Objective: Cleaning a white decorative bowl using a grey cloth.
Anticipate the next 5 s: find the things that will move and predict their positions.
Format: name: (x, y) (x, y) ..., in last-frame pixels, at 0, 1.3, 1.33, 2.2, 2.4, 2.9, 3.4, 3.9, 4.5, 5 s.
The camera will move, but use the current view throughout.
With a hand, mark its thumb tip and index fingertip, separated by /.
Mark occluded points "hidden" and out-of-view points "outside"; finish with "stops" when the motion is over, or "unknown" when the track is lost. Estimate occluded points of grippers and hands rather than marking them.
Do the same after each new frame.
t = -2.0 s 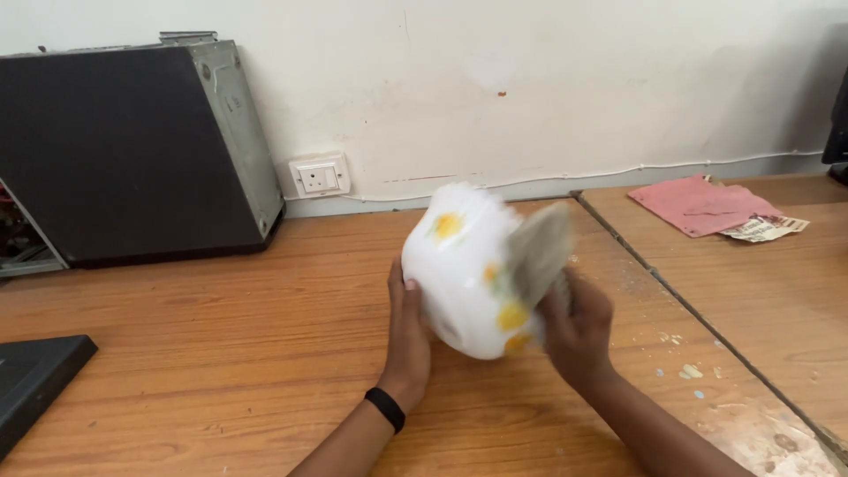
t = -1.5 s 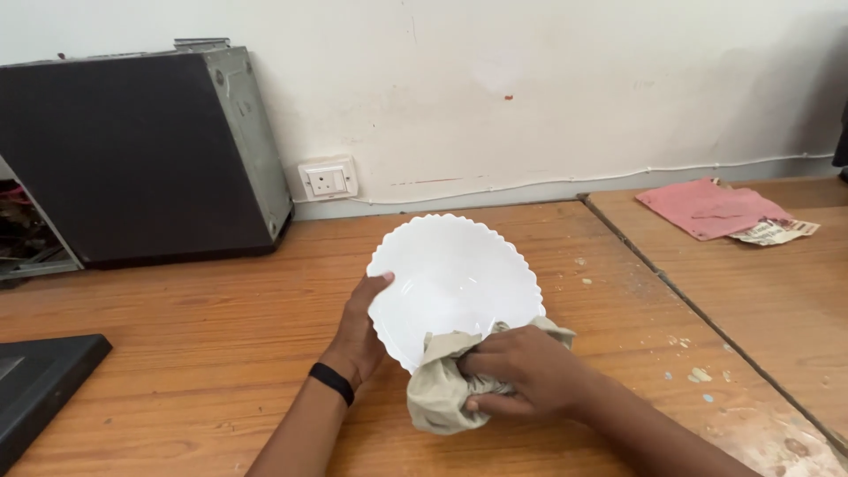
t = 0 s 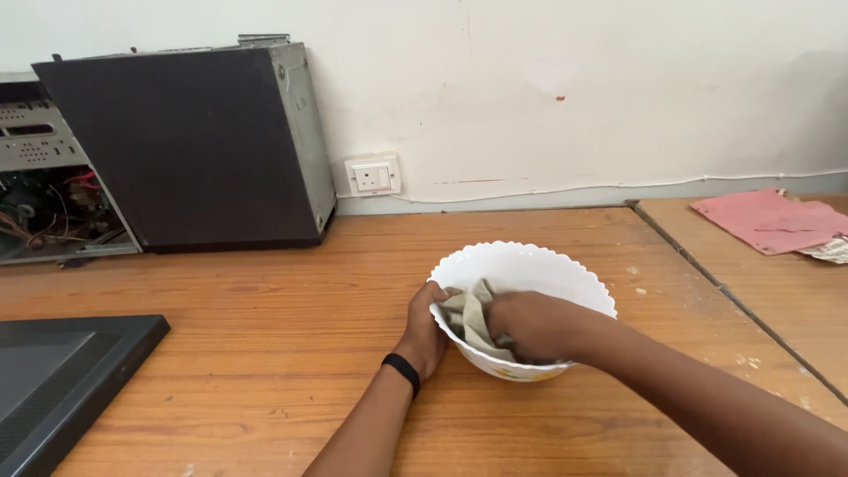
white floral bowl with scalloped rim: (522, 307) (537, 313) (535, 313) (536, 311) (530, 310) (534, 314) (537, 306) (534, 303) (544, 303) (552, 296)
grey cloth: (477, 322) (527, 279) (533, 284) (491, 284) (553, 294) (557, 335) (562, 353) (550, 355) (558, 354) (558, 338)
left hand: (446, 291)/(465, 288) (459, 300)/(471, 289) (459, 299)/(471, 290) (455, 295)/(463, 289) (458, 295)/(456, 262) (491, 295)/(461, 325) (548, 360)/(503, 344) (552, 374)/(499, 351) (561, 371)/(514, 359) (540, 357)/(493, 332)
right hand: (515, 348)/(507, 348) (515, 293)/(511, 286) (523, 300)/(520, 293) (503, 307)/(491, 307) (547, 319)/(554, 316) (574, 312)/(597, 330) (583, 357)/(581, 340) (560, 369)/(559, 343) (575, 353)/(569, 348) (585, 328)/(574, 331)

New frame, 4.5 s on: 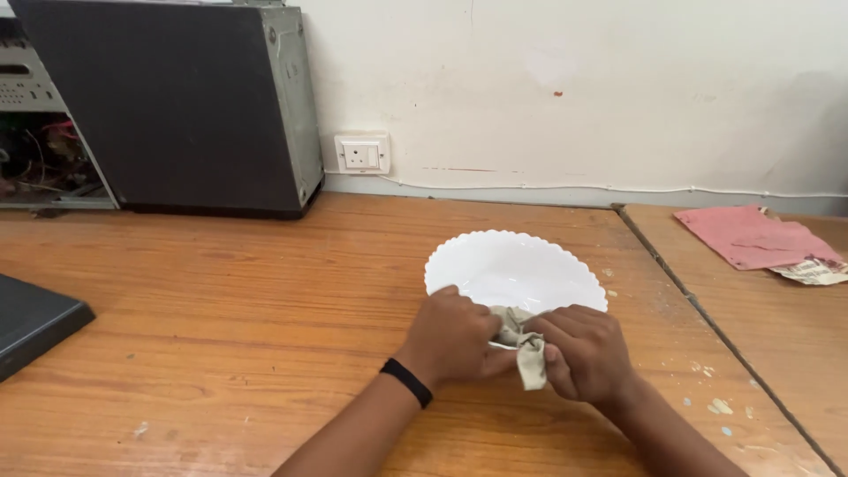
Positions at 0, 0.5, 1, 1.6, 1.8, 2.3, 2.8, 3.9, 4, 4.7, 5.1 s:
white floral bowl with scalloped rim: (514, 291) (522, 285) (518, 295) (520, 292) (518, 287) (519, 294) (503, 301) (503, 286) (499, 281) (489, 301) (493, 293)
grey cloth: (522, 342) (524, 326) (540, 325) (546, 319) (533, 324) (546, 315) (541, 311) (522, 316) (535, 333) (524, 323) (511, 326)
left hand: (523, 358)/(480, 344) (505, 343)/(463, 316) (487, 349)/(456, 319) (477, 337)/(460, 293) (508, 343)/(469, 312) (478, 338)/(452, 310) (462, 352)/(443, 311) (492, 352)/(461, 321) (536, 368)/(505, 325) (512, 370)/(481, 326) (508, 346)/(468, 336)
right hand: (537, 341)/(534, 338) (549, 318)/(541, 322) (573, 314)/(562, 324) (591, 299)/(573, 309) (567, 311)/(551, 319) (593, 299)/(573, 310) (590, 295)/(567, 308) (556, 307)/(540, 319) (541, 315)/(533, 321) (560, 316)/(548, 330) (533, 332)/(527, 341)

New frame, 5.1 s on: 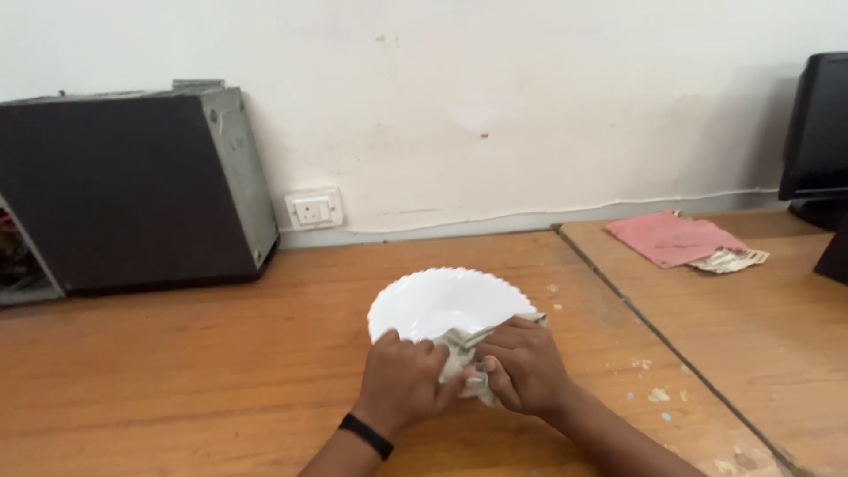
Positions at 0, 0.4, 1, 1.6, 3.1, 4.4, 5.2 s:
white floral bowl with scalloped rim: (452, 326) (456, 330) (439, 326) (449, 328) (471, 334) (452, 348) (454, 319)
grey cloth: (472, 355) (477, 351) (470, 342) (490, 339) (554, 306) (550, 360) (534, 356)
left hand: (472, 375)/(435, 372) (466, 396)/(421, 373) (496, 386)/(451, 388) (490, 391)/(450, 372) (385, 284)/(404, 320) (369, 300)/(401, 302) (366, 323)/(393, 312)
right hand: (492, 358)/(490, 367) (504, 348)/(497, 360) (491, 352)/(488, 364) (529, 324)/(516, 348) (556, 296)/(531, 297) (535, 326)/(507, 332) (537, 316)/(508, 315)

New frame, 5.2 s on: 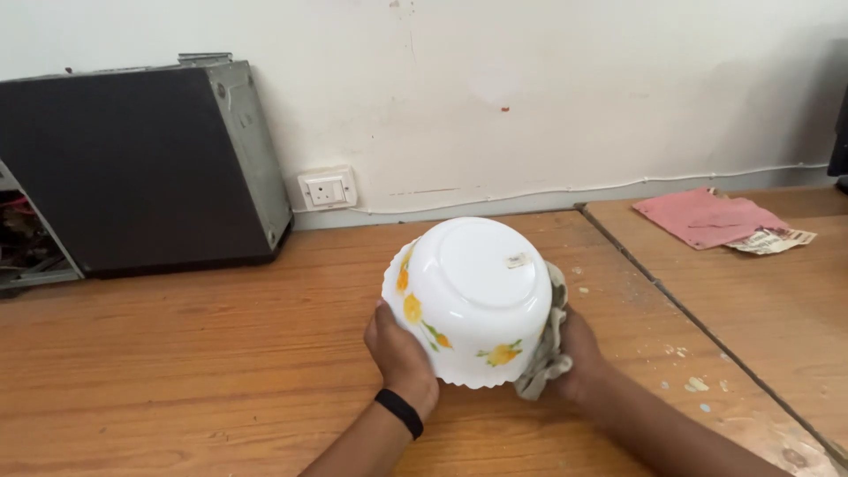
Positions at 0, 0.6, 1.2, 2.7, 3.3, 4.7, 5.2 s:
white floral bowl with scalloped rim: (468, 302) (464, 301) (494, 278) (493, 324) (491, 323) (507, 331) (507, 330)
grey cloth: (550, 339) (537, 358) (557, 313) (556, 275) (459, 323) (479, 328) (472, 360)
left hand: (379, 305)/(406, 294) (374, 282)/(403, 274) (431, 304)/(446, 320) (422, 289)/(407, 257) (419, 317)/(429, 290) (425, 323)/(435, 290) (424, 318)/(435, 286)
right hand: (554, 300)/(523, 298) (542, 296)/(500, 309) (564, 284)/(533, 282) (557, 286)/(540, 258) (491, 307)/(489, 287) (477, 353)/(449, 317) (477, 360)/(446, 349)

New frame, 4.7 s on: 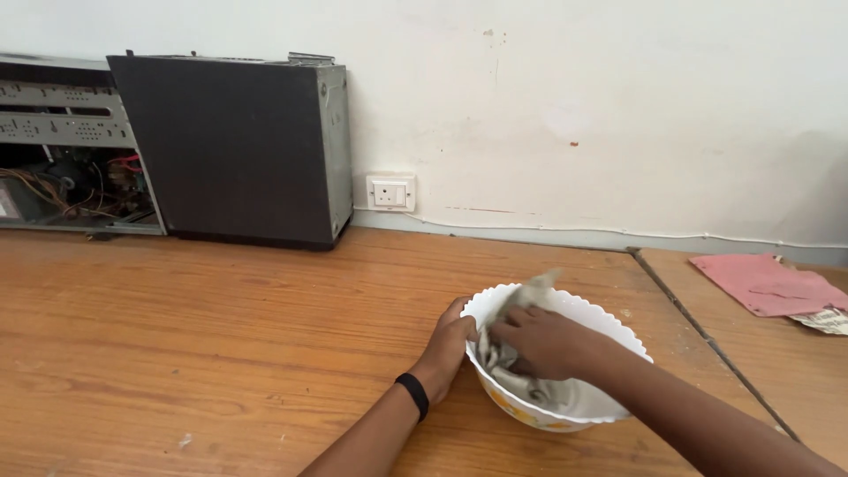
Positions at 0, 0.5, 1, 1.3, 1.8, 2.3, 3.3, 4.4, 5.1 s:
white floral bowl with scalloped rim: (554, 355) (554, 354) (567, 347) (562, 353) (558, 345) (559, 342) (541, 328) (539, 325) (545, 310)
grey cloth: (522, 347) (512, 377) (551, 379) (533, 387) (595, 385) (587, 377) (618, 360) (597, 343) (573, 339)
left hand: (474, 332)/(485, 302) (474, 327)/(486, 297) (492, 325)/(497, 319) (518, 360)/(496, 372) (565, 419)/(524, 381) (560, 409)/(526, 364) (512, 386)/(486, 358) (540, 395)/(519, 380) (546, 381)/(519, 366)
right hand: (517, 371)/(494, 330) (518, 378)/(486, 361) (545, 382)/(544, 367) (524, 384)/(505, 378) (554, 384)/(565, 378) (624, 388)/(588, 350) (618, 387)/(606, 357) (600, 355)/(598, 366) (564, 361)/(547, 354)

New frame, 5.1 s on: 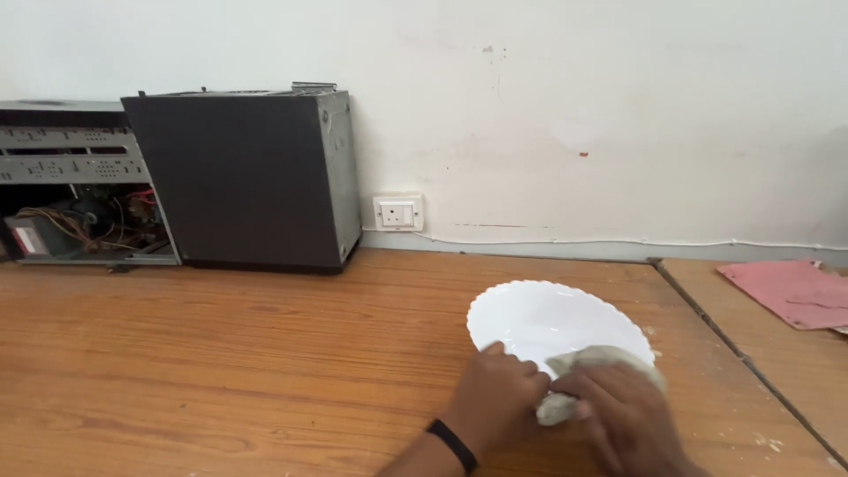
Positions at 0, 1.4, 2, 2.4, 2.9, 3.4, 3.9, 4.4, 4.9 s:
white floral bowl with scalloped rim: (559, 342) (555, 353) (545, 359) (537, 349) (540, 351) (556, 355) (547, 356) (555, 345) (537, 344)
grey cloth: (590, 374) (604, 383) (601, 396) (585, 412) (554, 425) (597, 418) (597, 423) (553, 415) (530, 420)
left hand: (563, 418)/(534, 401) (593, 435)/(548, 423) (544, 433)/(506, 412) (554, 434)/(541, 416) (512, 408)/(496, 397) (503, 403)/(489, 385) (541, 426)/(528, 398) (557, 402)/(545, 394) (470, 319)/(452, 299)
right hand: (580, 398)/(563, 389) (590, 385)/(595, 407) (632, 358)/(606, 380) (614, 385)/(596, 378) (586, 422)/(582, 400) (617, 393)/(621, 393) (608, 401)/(608, 392) (560, 401)/(573, 395) (558, 415)/(548, 395)

